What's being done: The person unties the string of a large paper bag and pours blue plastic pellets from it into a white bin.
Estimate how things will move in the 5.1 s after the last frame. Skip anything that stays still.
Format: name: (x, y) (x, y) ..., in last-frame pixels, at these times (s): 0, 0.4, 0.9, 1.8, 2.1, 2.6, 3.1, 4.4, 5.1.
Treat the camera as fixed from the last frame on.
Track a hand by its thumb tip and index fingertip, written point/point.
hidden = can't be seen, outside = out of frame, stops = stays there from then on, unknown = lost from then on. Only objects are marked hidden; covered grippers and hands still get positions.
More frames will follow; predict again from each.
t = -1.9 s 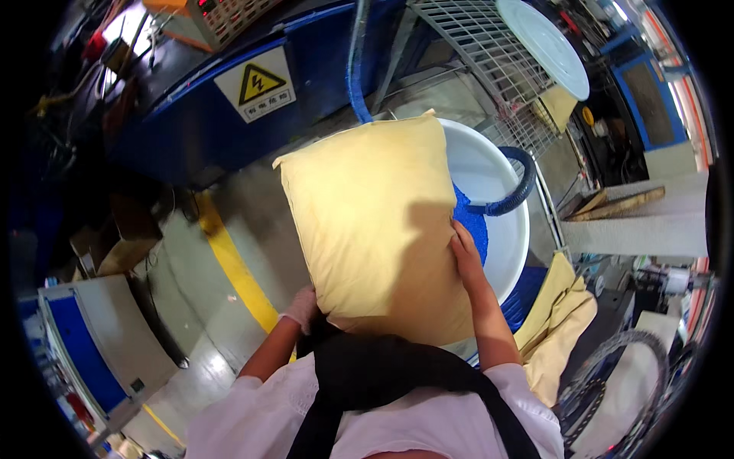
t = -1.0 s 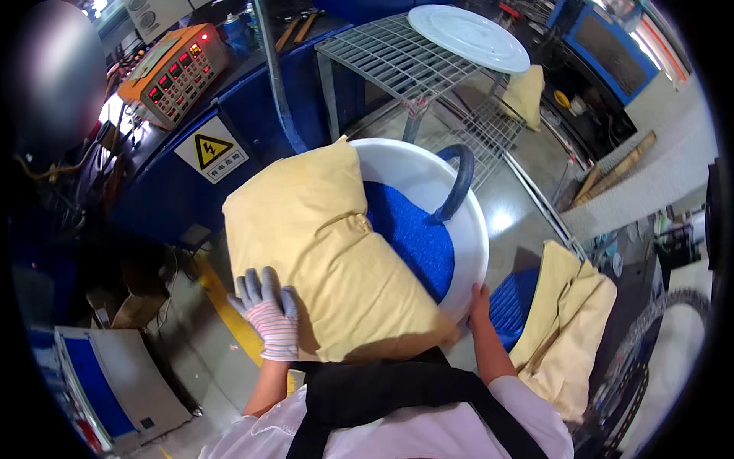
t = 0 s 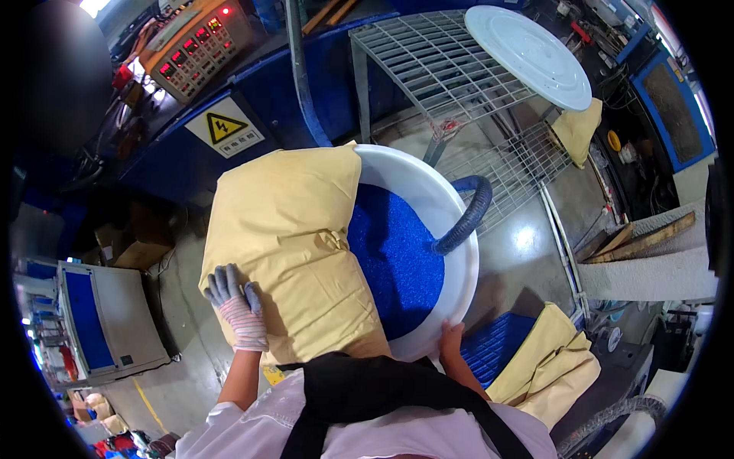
large tan paper bag: (292, 250) (283, 237) (285, 246) (283, 246) (280, 236) (285, 235) (284, 234) (294, 229) (292, 234)
white plastic bin: (401, 247) (393, 252) (393, 256) (395, 249) (391, 260) (390, 272) (389, 267) (386, 280) (382, 282)
left hand: (247, 287)/(230, 266) (254, 278)/(238, 257) (261, 280)/(243, 260) (257, 284)/(243, 263) (251, 273)/(239, 251) (252, 269)/(242, 247) (248, 270)/(239, 248) (240, 293)/(225, 278) (235, 328)/(228, 318)
right hand: (445, 321)/(452, 322) (425, 322)/(433, 323) (427, 320)/(427, 319) (456, 280)/(463, 280) (446, 299)/(451, 298) (438, 303)/(446, 304) (438, 307)/(448, 307) (424, 320)/(430, 318) (426, 323)/(440, 320)

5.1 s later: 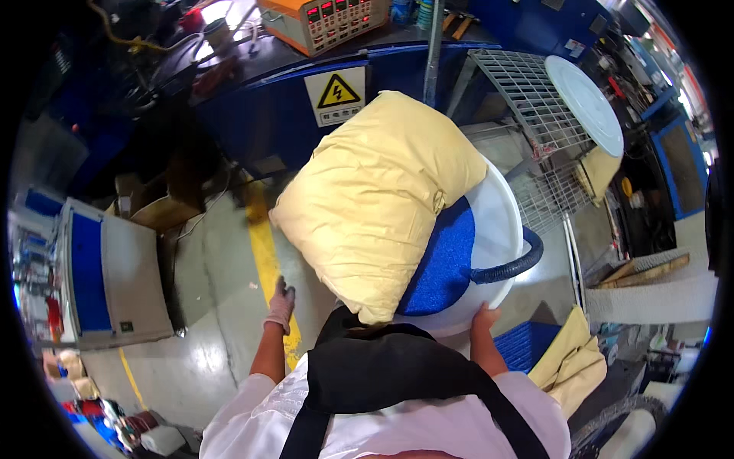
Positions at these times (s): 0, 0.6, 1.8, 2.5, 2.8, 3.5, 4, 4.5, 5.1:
large tan paper bag: (376, 201) (381, 196) (381, 196) (375, 198) (381, 198) (377, 217) (379, 212) (374, 221) (361, 228)
left hand: (290, 288)/(281, 276) (274, 199)/(285, 209) (278, 248)/(298, 245) (317, 245)/(329, 248) (319, 242)/(331, 246) (292, 282)/(308, 280) (295, 285)/(312, 281) (308, 285)/(309, 284) (323, 309)/(313, 288)
right hand: (484, 301)/(494, 301) (458, 217)/(440, 214) (455, 178)/(439, 178) (428, 296)/(431, 297) (427, 302)/(432, 299) (440, 278)/(440, 271) (419, 290)/(419, 283) (437, 283)/(440, 275) (424, 316)/(424, 311)

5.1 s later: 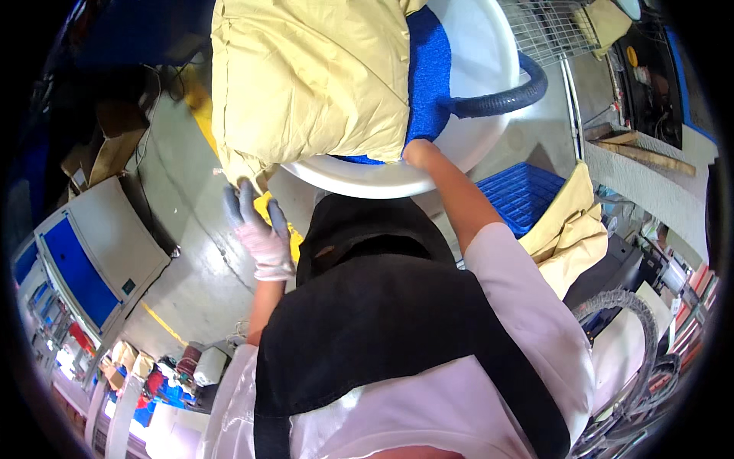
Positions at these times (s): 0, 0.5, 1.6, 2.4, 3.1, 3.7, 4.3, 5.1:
large tan paper bag: (310, 71) (324, 88) (317, 93) (321, 95) (308, 98) (305, 97) (309, 98) (313, 100)
left hand: (270, 203)/(247, 185) (310, 242)/(290, 229) (322, 240)/(304, 225) (320, 234)/(304, 220) (347, 208)/(343, 188) (362, 180)/(365, 156) stops

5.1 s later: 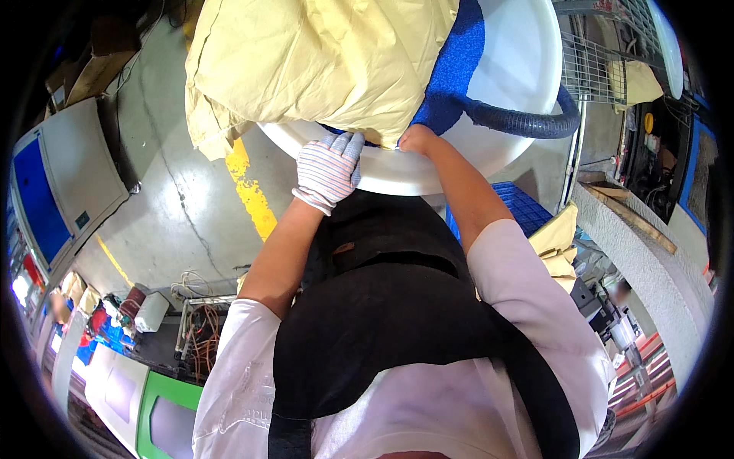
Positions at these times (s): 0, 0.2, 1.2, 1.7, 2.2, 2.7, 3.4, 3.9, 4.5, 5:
large tan paper bag: (315, 57) (315, 59) (322, 59) (332, 60) stops

